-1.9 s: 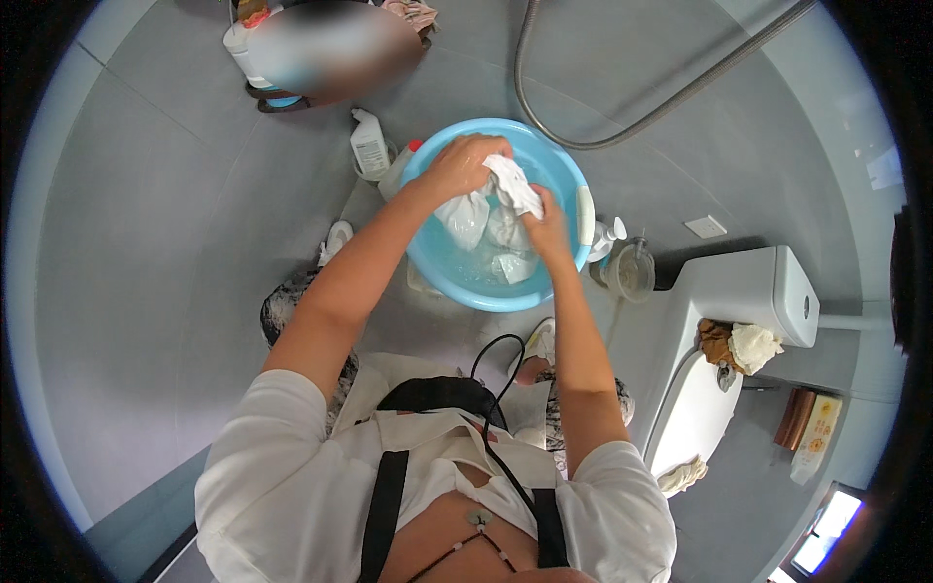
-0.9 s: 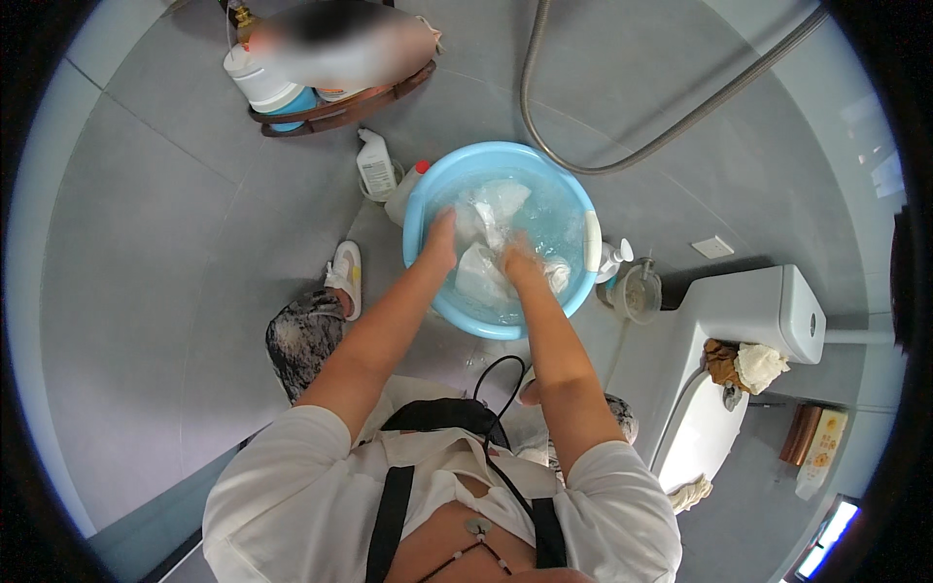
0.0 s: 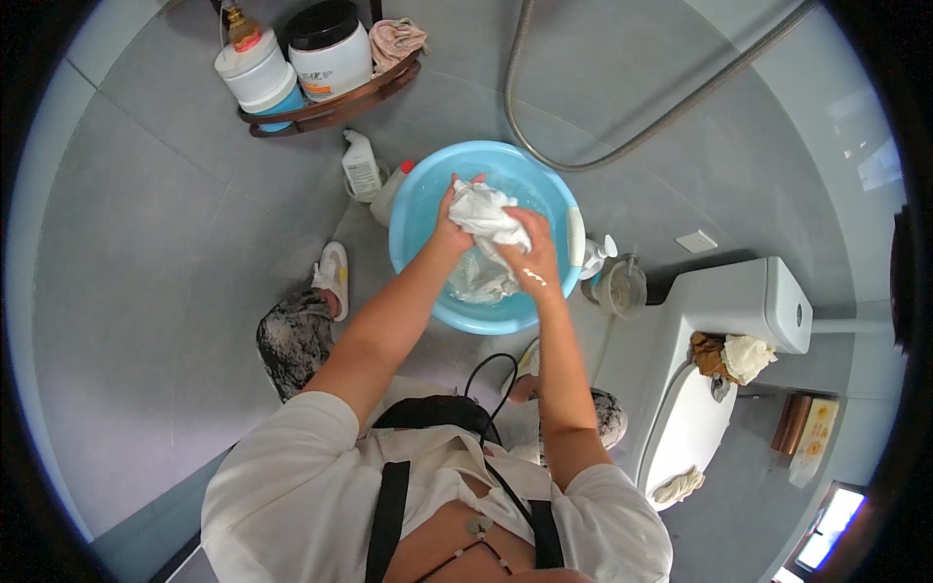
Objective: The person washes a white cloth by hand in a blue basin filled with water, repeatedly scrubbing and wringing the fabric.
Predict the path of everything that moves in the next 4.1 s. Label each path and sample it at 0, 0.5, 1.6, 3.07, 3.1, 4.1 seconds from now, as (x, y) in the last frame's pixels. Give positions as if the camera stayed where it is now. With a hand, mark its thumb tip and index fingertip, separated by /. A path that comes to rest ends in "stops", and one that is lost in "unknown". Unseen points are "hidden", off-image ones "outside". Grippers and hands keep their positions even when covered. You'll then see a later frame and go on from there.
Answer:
white cloth garment: (484, 230) (494, 240) (481, 242) (488, 264) stops
left hand: (454, 178)/(487, 175) (494, 200)/(506, 204) (470, 231)/(470, 204) (503, 241)/(503, 229) (506, 243)/(506, 230) (462, 252)/(477, 211)
right hand: (499, 245)/(509, 215) (509, 216)/(516, 217) (493, 247)/(525, 229) (527, 255)/(535, 228) (524, 253)/(530, 225) (544, 221)/(526, 215)

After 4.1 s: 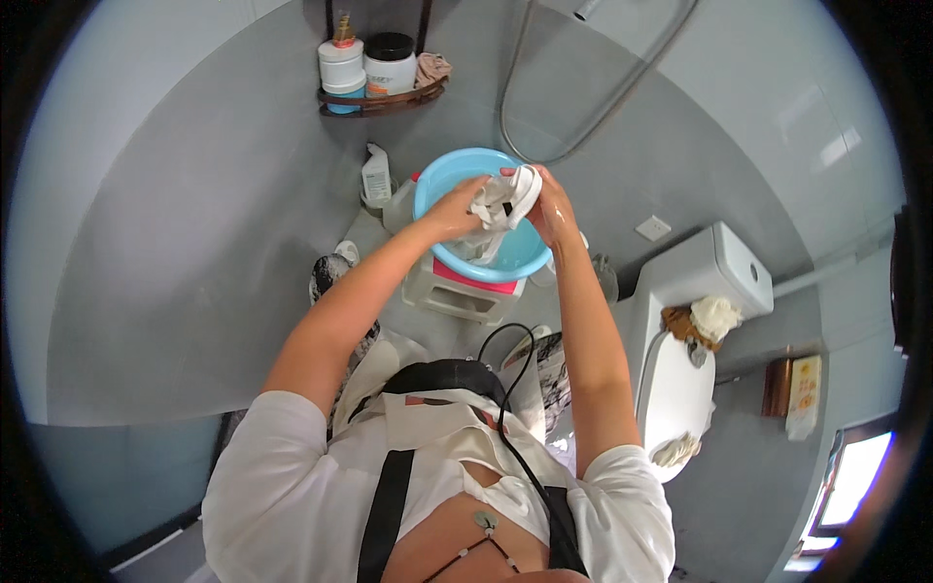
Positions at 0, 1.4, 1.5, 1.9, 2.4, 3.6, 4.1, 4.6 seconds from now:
white cloth garment: (496, 210) (482, 225) (493, 205) (483, 213) (475, 230) (471, 235) (469, 233) (467, 226)
left hand: (473, 207)/(484, 179) (470, 180)/(463, 177) (478, 165)/(477, 168) (475, 182)/(475, 179) (452, 244)/(454, 233) (453, 265)/(459, 262) (452, 259)/(459, 256) (457, 248)/(460, 245)
right hand: (532, 172)/(520, 171) (506, 230)/(511, 221) (527, 196)/(522, 190) (518, 208)/(516, 200) (504, 260)/(511, 237) (499, 273)/(498, 270) (500, 268)/(499, 264) (486, 262)/(492, 233)

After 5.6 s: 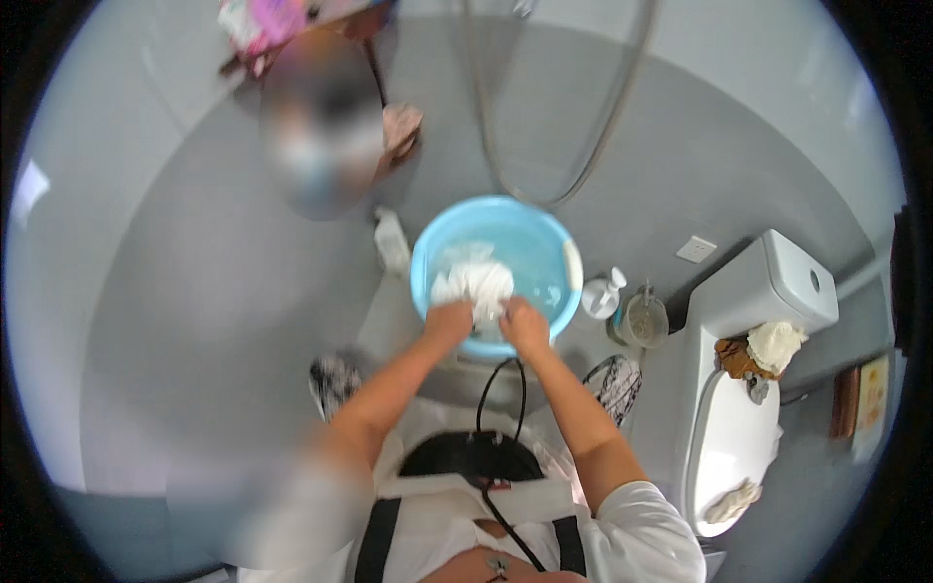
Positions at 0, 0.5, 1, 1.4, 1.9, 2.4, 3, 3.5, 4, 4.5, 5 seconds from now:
white cloth garment: (474, 286) (478, 296) (480, 287) (481, 286) (480, 289) (479, 287) (476, 297) (486, 290) (489, 290) (492, 294) (486, 285)
left hand: (468, 315)/(470, 313) (471, 329)/(474, 326) (473, 312)/(477, 304) (476, 313)/(479, 305) (473, 318)/(477, 311) (480, 323)/(483, 309) (477, 335)/(481, 327) (465, 277)/(460, 260) (485, 318)/(486, 279) (492, 324)/(484, 297) (466, 256)/(467, 242)
right hand: (502, 320)/(503, 304) (503, 329)/(504, 313) (503, 320)/(502, 308) (507, 317)/(505, 308) (506, 328)/(502, 314) (493, 338)/(511, 286) (501, 353)/(500, 306) (521, 282)/(521, 267) (516, 310)/(515, 282) (523, 300)/(515, 288) (515, 269)/(503, 263)

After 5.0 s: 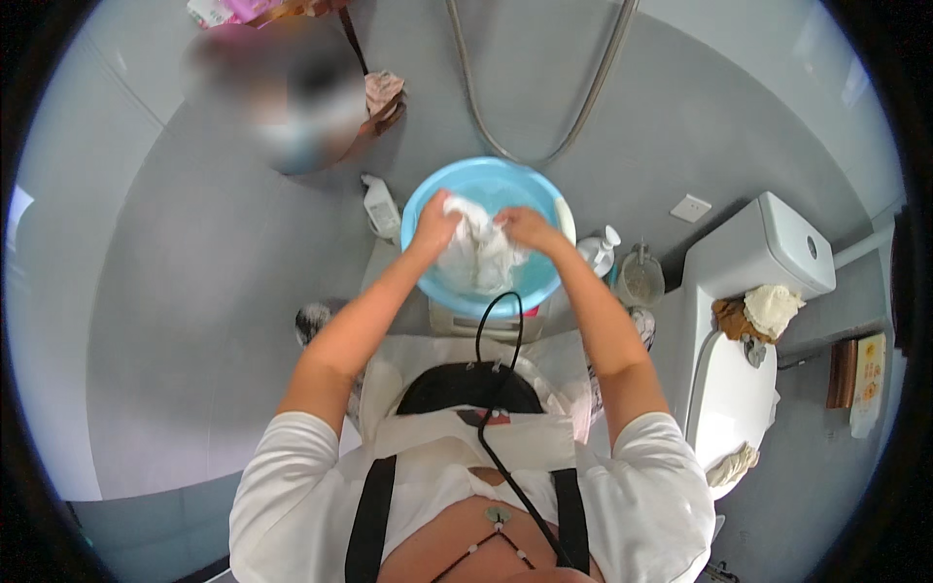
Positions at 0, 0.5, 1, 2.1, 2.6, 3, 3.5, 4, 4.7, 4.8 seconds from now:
white cloth garment: (477, 243) (483, 221) (483, 262) (470, 236) (479, 209) (486, 253) (494, 253) (491, 222) (490, 227) (489, 235)
left hand: (455, 215)/(455, 201) (473, 171)/(476, 157) (473, 279)/(478, 242) (460, 185)/(471, 182) (450, 158)/(447, 148) (471, 243)/(470, 228) (470, 273)/(474, 260) (464, 180)/(471, 180) (445, 195)/(442, 178) (457, 220)/(454, 194)
right hand: (505, 227)/(493, 222) (514, 198)/(511, 185) (507, 277)/(498, 245) (510, 230)/(508, 219) (552, 163)/(540, 156) (518, 247)/(500, 225) (515, 278)/(508, 273) (517, 177)/(508, 174) (548, 195)/(546, 180) (532, 214)/(531, 191)

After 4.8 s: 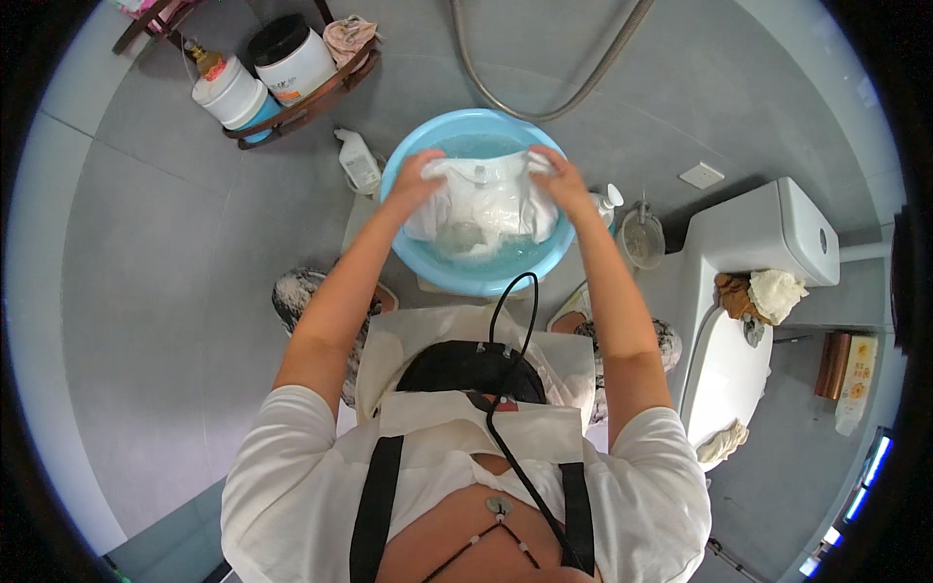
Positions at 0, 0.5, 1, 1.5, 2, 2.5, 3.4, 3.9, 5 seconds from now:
white cloth garment: (483, 198) (480, 213) (485, 207) (483, 203) (488, 217) (481, 205) (474, 208) (474, 193) (488, 222)
left hand: (445, 182)/(441, 151) (467, 230)/(461, 190) (461, 169)/(465, 175) (474, 160)/(490, 164) (478, 190)/(458, 172) (460, 241)/(461, 210) (447, 184)/(460, 183) (462, 169)/(478, 170) (480, 204)/(472, 186)
right hand: (532, 175)/(531, 149) (504, 226)/(508, 199) (519, 172)/(519, 167) (464, 173)/(467, 167) (512, 185)/(524, 171) (490, 233)/(490, 208) (498, 186)/(495, 191) (455, 203)/(464, 186) (489, 216)/(497, 191)

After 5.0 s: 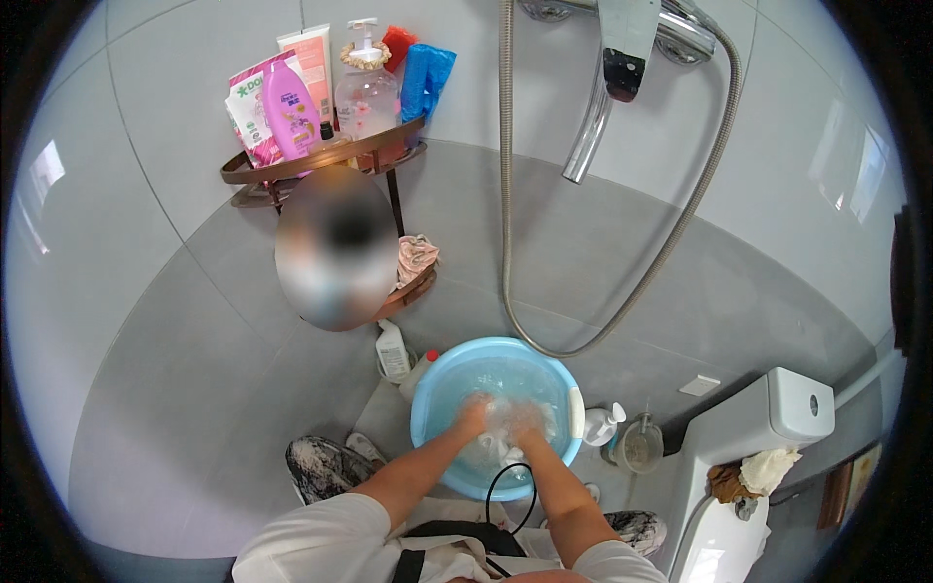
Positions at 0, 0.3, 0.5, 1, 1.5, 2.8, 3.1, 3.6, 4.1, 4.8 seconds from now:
white cloth garment: (501, 430) (496, 417) (497, 416) (504, 419) (498, 428) (497, 419) (494, 403) (503, 405) (501, 423) (495, 423)
left hand: (497, 415)/(493, 397) (468, 387)/(474, 383) (478, 373)/(494, 374) (504, 375)/(515, 377) (488, 396)/(486, 376) (484, 372)/(508, 381) (490, 368)/(508, 370) (490, 369)/(484, 380) (471, 433)/(490, 403) (493, 420)/(482, 404)
right hand: (504, 425)/(514, 403) (523, 395)/(526, 389) (511, 393)/(512, 383) (502, 393)/(510, 384) (527, 404)/(532, 387) (496, 395)/(512, 378) (487, 395)/(508, 379) (535, 394)/(546, 384) (520, 456)/(513, 410) (519, 429)/(517, 412)

